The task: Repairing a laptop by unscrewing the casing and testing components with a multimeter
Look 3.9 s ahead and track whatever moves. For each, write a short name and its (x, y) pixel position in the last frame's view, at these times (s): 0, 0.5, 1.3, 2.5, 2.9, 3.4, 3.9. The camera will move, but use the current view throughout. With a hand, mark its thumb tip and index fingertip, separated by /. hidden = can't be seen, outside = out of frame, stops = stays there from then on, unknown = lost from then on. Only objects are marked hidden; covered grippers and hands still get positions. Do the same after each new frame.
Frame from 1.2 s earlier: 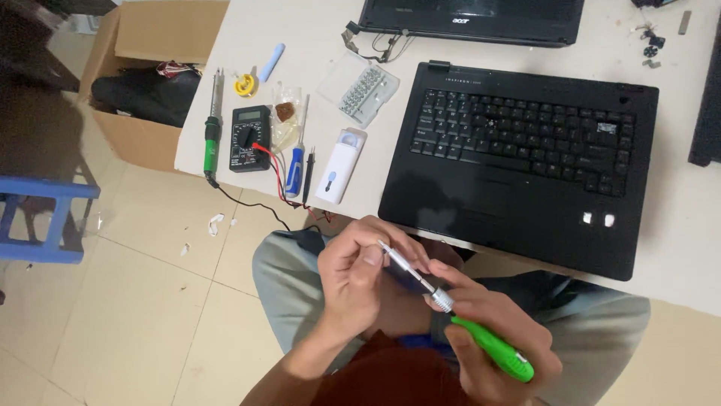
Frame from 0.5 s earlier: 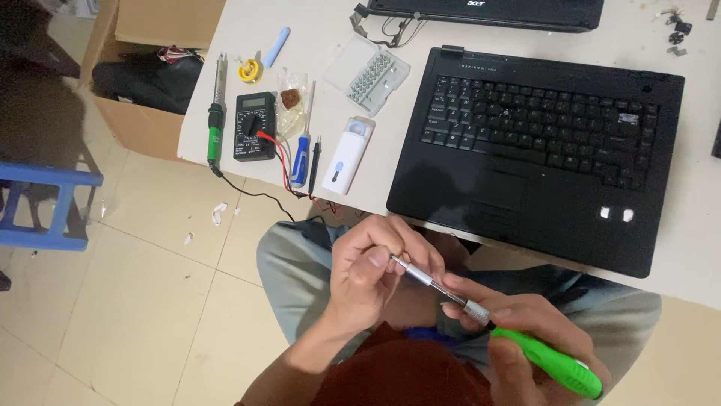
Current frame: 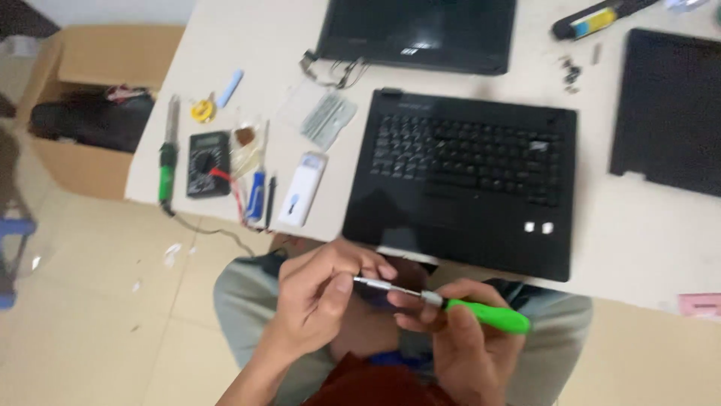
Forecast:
green-handled screwdriver: (444, 302) (479, 265) (511, 224) (496, 254) (496, 256) (492, 254) (559, 138)
left hand: (346, 272)/(360, 285) (406, 250)/(412, 249) (419, 202)/(429, 188) (405, 235)/(420, 223) (407, 238)/(424, 227) (408, 243)/(424, 226) (403, 164)/(409, 135)
right hand: (459, 305)/(447, 292) (483, 262)/(471, 256) (524, 227)/(506, 218) (511, 261)/(502, 247) (512, 266)/(497, 253) (512, 265)/(498, 251) (575, 134)/(564, 130)

